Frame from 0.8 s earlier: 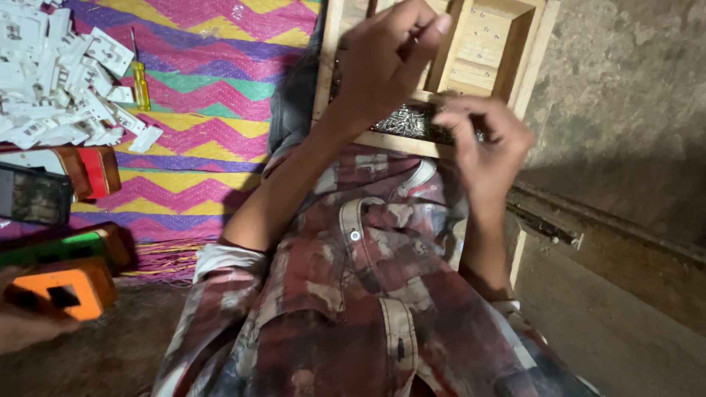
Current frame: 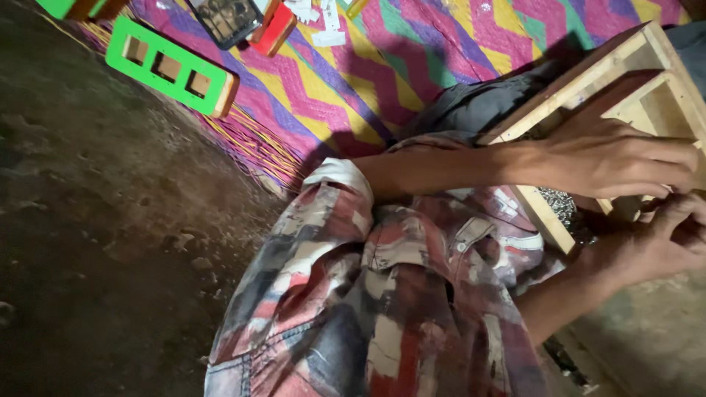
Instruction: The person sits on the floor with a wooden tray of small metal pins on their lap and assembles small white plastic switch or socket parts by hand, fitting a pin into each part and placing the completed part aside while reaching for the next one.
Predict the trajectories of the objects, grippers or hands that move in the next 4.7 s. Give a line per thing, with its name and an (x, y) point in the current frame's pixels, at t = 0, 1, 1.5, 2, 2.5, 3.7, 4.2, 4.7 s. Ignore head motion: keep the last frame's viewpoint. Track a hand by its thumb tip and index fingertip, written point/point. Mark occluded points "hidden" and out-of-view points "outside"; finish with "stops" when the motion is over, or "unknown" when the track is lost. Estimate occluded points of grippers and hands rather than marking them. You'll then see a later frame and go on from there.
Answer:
left hand: (662, 199)/(679, 184) (655, 199)/(679, 178) (653, 198)/(676, 168) (662, 196)/(665, 178) (657, 192)/(664, 171) unknown
right hand: (685, 197)/(678, 210) (670, 195)/(684, 195) (659, 191)/(683, 197) (663, 185)/(690, 175) (662, 182)/(676, 174) (623, 194)/(622, 182) (610, 196)/(607, 181) (596, 199)/(590, 186)

